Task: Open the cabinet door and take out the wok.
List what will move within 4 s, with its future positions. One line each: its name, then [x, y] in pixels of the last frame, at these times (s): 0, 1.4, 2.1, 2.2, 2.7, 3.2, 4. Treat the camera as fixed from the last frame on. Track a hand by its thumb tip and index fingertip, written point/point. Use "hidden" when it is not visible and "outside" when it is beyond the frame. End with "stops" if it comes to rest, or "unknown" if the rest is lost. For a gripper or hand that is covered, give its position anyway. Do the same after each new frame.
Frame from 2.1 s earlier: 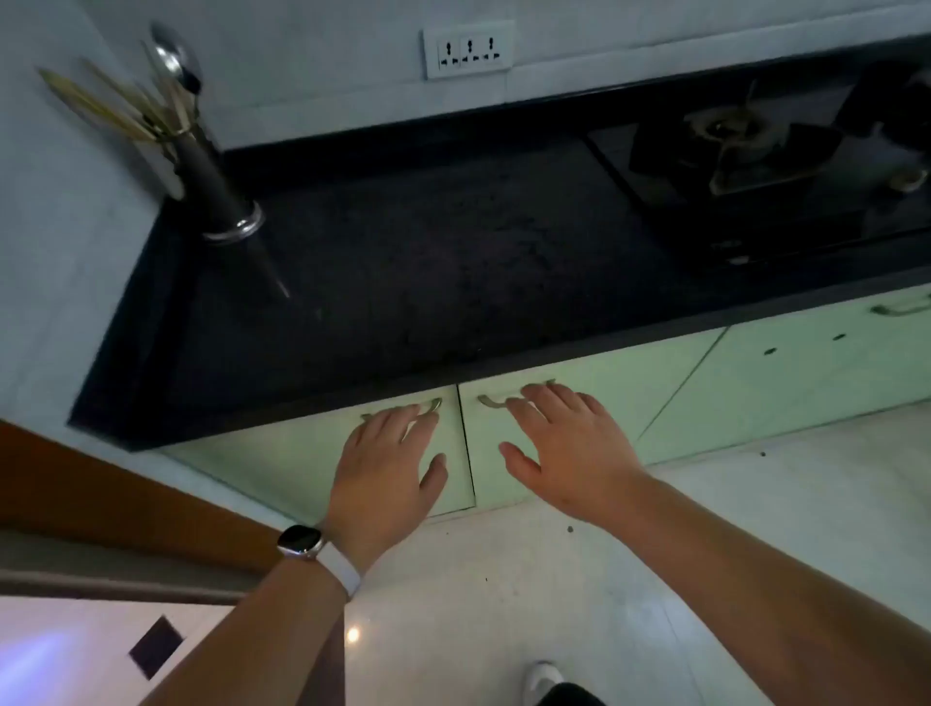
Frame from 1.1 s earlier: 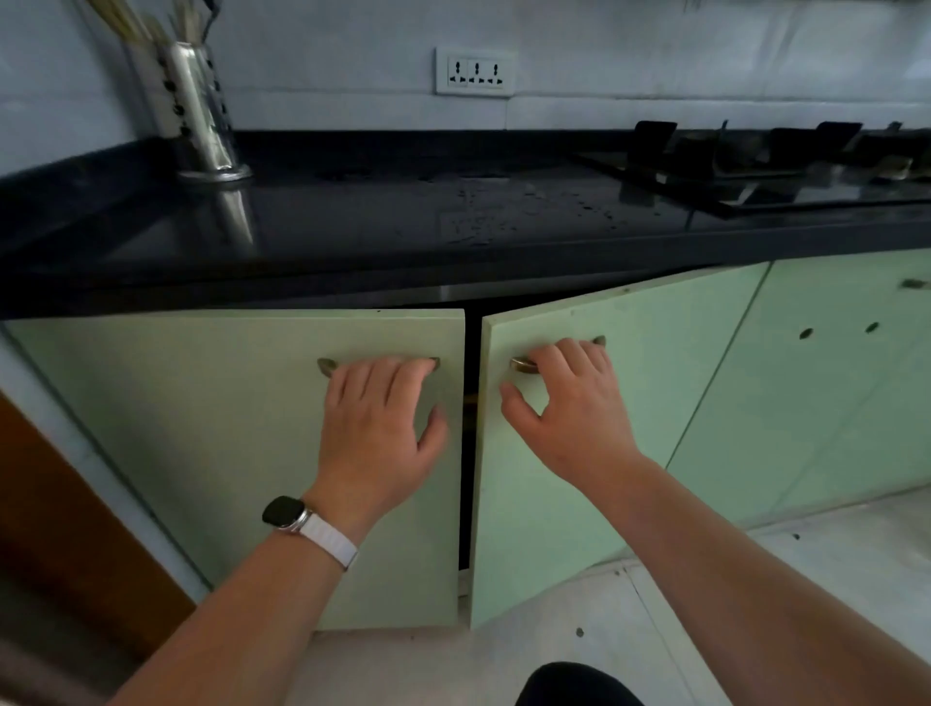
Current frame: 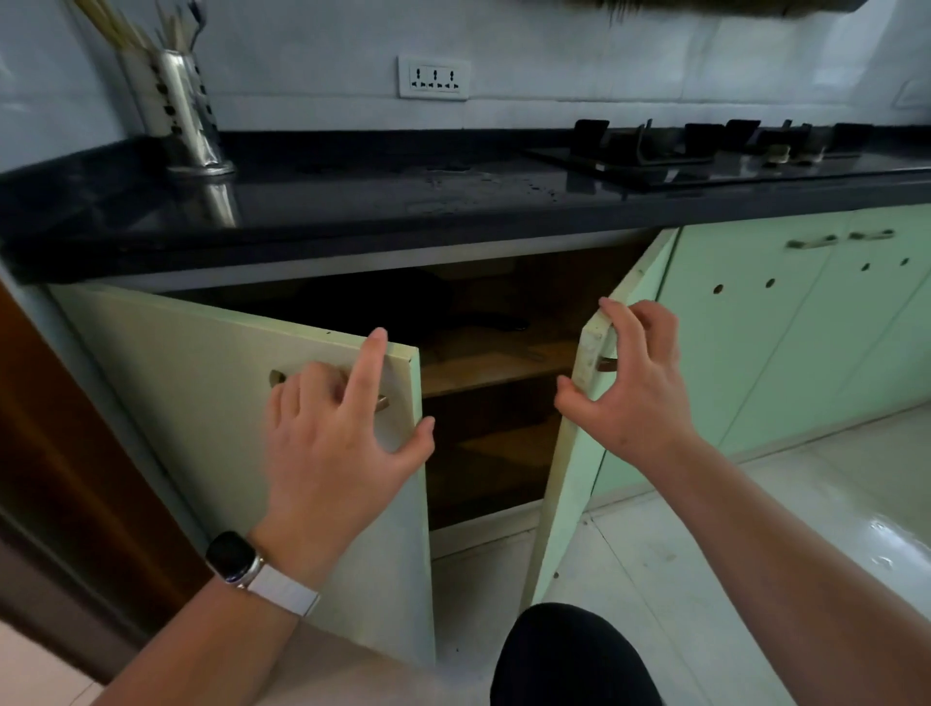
pale green cabinet door: [265, 459] [301, 466] [196, 512] [151, 534] [28, 585] [204, 479] [204, 479]
pale green cabinet door: [596, 415] [786, 447] [577, 314] stops
left hand: [427, 423]/[362, 332] [435, 387]/[408, 317] [244, 519]/[204, 501] [154, 565]/[108, 552] outside [205, 522]/[174, 464] [407, 364]/[399, 334]
right hand: [554, 382]/[600, 302] [740, 405]/[780, 343] [292, 490]/[296, 419] [228, 529]/[230, 448] [63, 637]/[59, 539] [227, 515]/[220, 456] [469, 334]/[475, 304]

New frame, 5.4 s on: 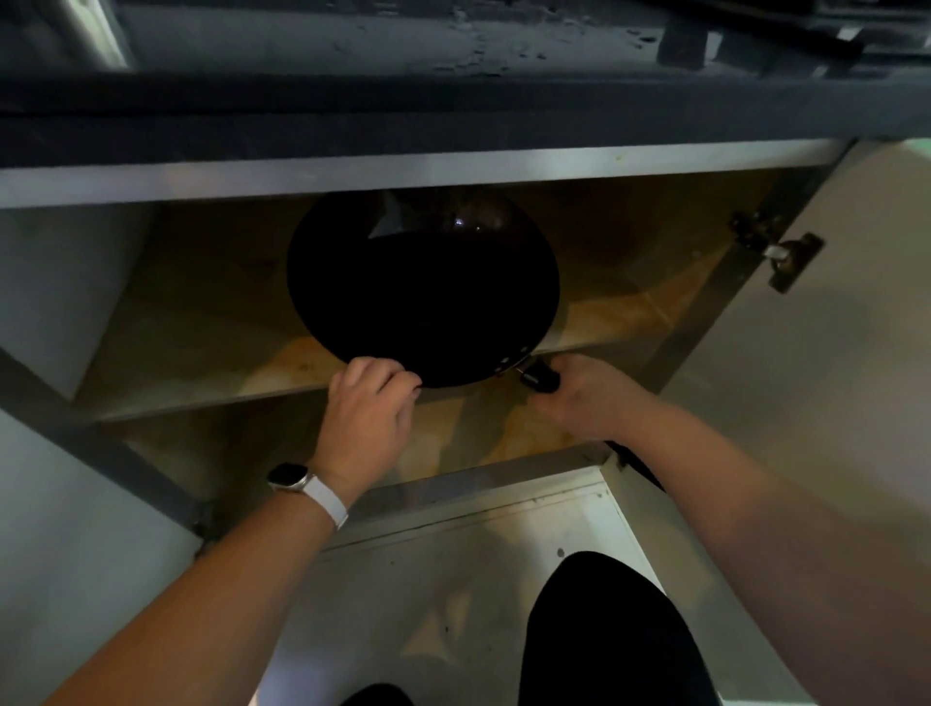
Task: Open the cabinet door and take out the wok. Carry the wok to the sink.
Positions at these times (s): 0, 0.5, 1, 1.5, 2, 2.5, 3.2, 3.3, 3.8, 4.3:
black wok with long handle: [423, 280] [444, 290] [491, 362] [621, 454] hidden hidden hidden hidden hidden hidden
left hand: [409, 387]/[411, 382] [403, 374]/[359, 321] [402, 425]/[353, 356] [435, 600]/[394, 410] unknown
right hand: [530, 398]/[538, 390] [544, 429]/[553, 429] [612, 508]/[622, 508] outside unknown

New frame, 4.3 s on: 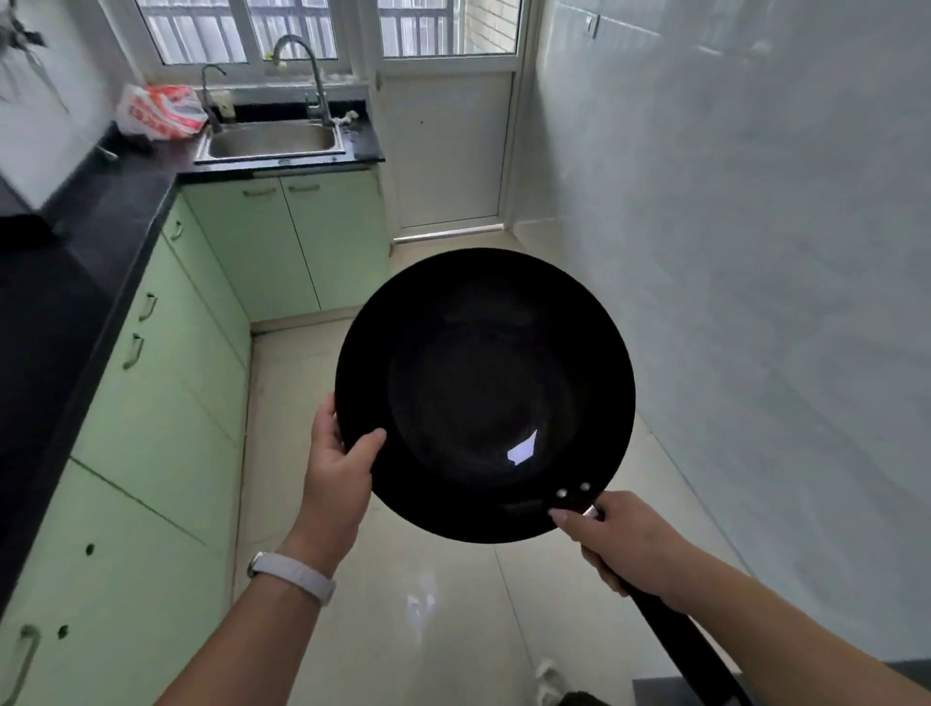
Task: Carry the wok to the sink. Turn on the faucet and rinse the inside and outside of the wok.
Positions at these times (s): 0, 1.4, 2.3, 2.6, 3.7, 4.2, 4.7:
black wok with long handle: [486, 396] [414, 140] [311, 114] [307, 89] [261, 98] [270, 96] [279, 107]
left hand: [377, 433]/[358, 386] [354, 168]/[344, 149] [267, 128]/[262, 116] [266, 105]/[261, 88] [220, 107]/[218, 98] [234, 97]/[225, 92] [238, 111]/[229, 107]
right hand: [554, 515]/[582, 541] [450, 195]/[468, 201] [346, 152]/[350, 155] [341, 126]/[342, 128] [282, 114]/[294, 123] [295, 114]/[297, 116] [311, 118]/[312, 120]

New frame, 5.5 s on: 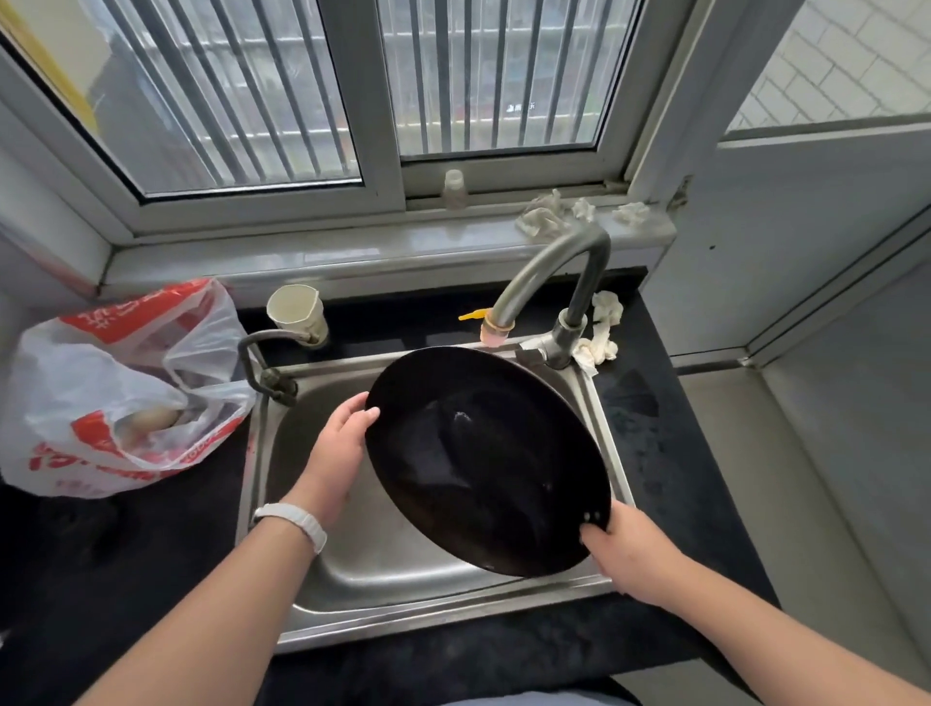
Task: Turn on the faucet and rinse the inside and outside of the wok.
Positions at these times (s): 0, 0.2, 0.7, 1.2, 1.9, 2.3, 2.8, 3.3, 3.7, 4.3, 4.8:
black wok with long handle: [487, 460] [498, 458] [500, 460] [509, 459] [505, 460] [502, 461] [471, 440] [448, 427] [438, 417] [434, 435] [405, 432]
left hand: [372, 413]/[375, 395] [403, 390]/[394, 374] [530, 348]/[521, 344] [549, 347]/[531, 337] [533, 357]/[528, 344] [531, 359]/[524, 344] [438, 346]/[427, 332] [355, 423]/[340, 376] [335, 425]/[310, 379] [326, 441]/[308, 396] [294, 457]/[266, 415]
right hand: [584, 521]/[578, 530] [586, 515]/[579, 524] [581, 512]/[573, 512] [585, 508]/[574, 506] [581, 508]/[571, 506] [580, 505]/[568, 500] [559, 495]/[546, 494] [546, 494]/[548, 510] [529, 496]/[556, 519] [537, 511]/[551, 532] [518, 498]/[531, 516]

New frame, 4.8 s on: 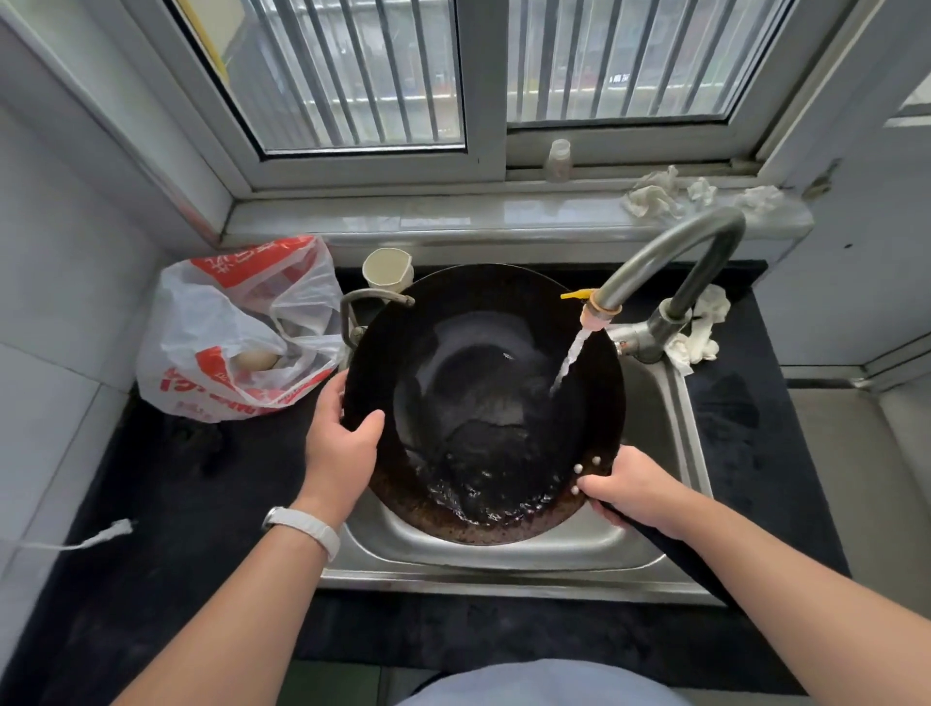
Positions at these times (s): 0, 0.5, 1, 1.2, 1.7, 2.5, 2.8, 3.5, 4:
black wok with long handle: [484, 405] [459, 394] [453, 388] [462, 395] [505, 404] [499, 395] [481, 394] [473, 402] [458, 429]
left hand: [378, 414]/[356, 370] [356, 434]/[336, 389] [354, 453]/[330, 421] [364, 453]/[333, 425] [418, 438]/[392, 410] [403, 405]/[381, 377] [382, 398]/[354, 367] [373, 405]/[349, 364] [358, 420]/[345, 371]
right hand: [591, 489]/[605, 510] [571, 455]/[585, 466] [565, 433]/[572, 434] [573, 441]/[581, 442] [614, 466]/[622, 466] [590, 476]/[592, 417] [584, 471]/[577, 422] [578, 479]/[569, 407] [568, 495]/[548, 448]

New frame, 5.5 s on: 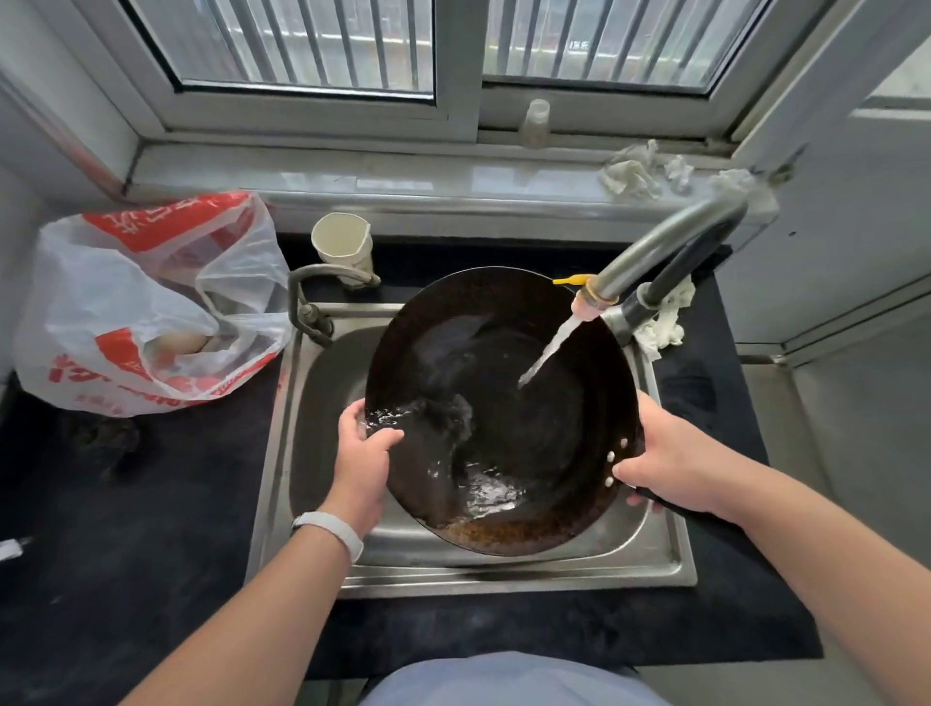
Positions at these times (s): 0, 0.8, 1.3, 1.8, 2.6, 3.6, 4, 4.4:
black wok with long handle: [502, 410] [477, 464] [441, 457] [416, 419] [456, 394] [523, 447] [495, 478] [484, 480]
left hand: [399, 435]/[372, 403] [368, 447]/[351, 413] [333, 431]/[311, 390] [301, 439]/[286, 399] [357, 437]/[331, 422] [416, 478]/[425, 457] [379, 471]/[389, 456] [377, 460]/[368, 423]
right hand: [618, 465]/[591, 391] [594, 504]/[590, 485] [555, 507]/[539, 471] [535, 458]/[520, 414] [580, 421]/[569, 363] [655, 457]/[639, 431] [626, 497]/[627, 479] [609, 543]/[579, 485]

